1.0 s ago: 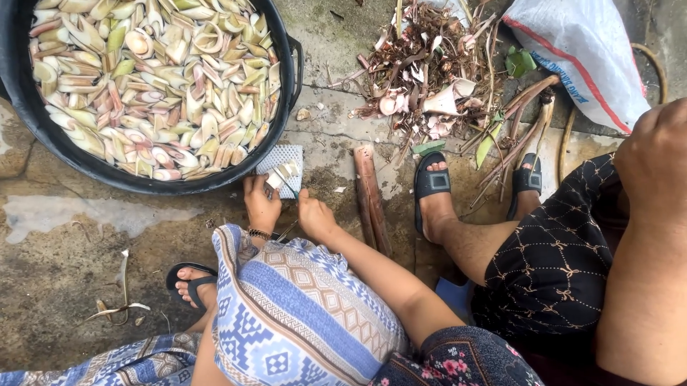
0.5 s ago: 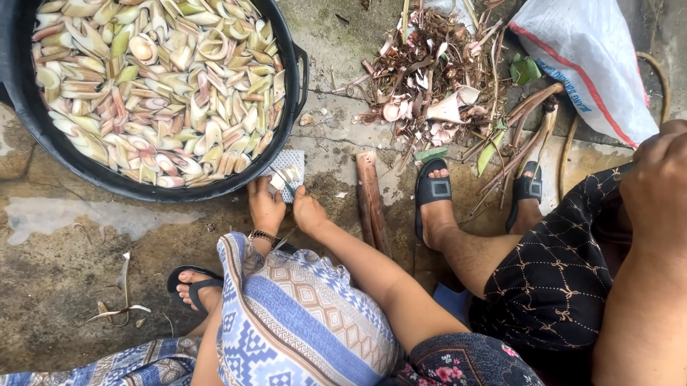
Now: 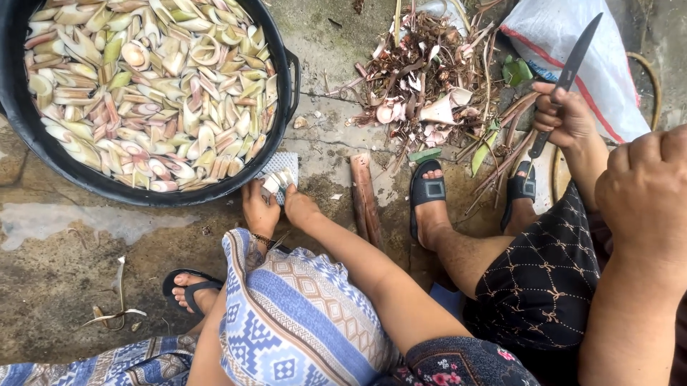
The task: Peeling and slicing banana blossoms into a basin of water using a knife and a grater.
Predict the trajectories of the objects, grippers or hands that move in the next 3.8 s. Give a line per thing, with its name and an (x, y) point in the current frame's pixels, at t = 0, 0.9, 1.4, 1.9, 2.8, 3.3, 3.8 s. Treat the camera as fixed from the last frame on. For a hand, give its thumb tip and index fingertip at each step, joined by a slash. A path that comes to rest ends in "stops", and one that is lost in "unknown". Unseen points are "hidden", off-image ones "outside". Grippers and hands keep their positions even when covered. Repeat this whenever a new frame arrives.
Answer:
small knife with teal handle: (281, 183) (286, 187) (291, 186) (295, 196) (287, 193) stops
right hand: (289, 197)/(294, 193) (287, 186)/(299, 193) (293, 201)/(297, 197) (306, 203)/(309, 208) (303, 209)/(304, 204) (297, 202)/(301, 203) (287, 193)/(293, 203)

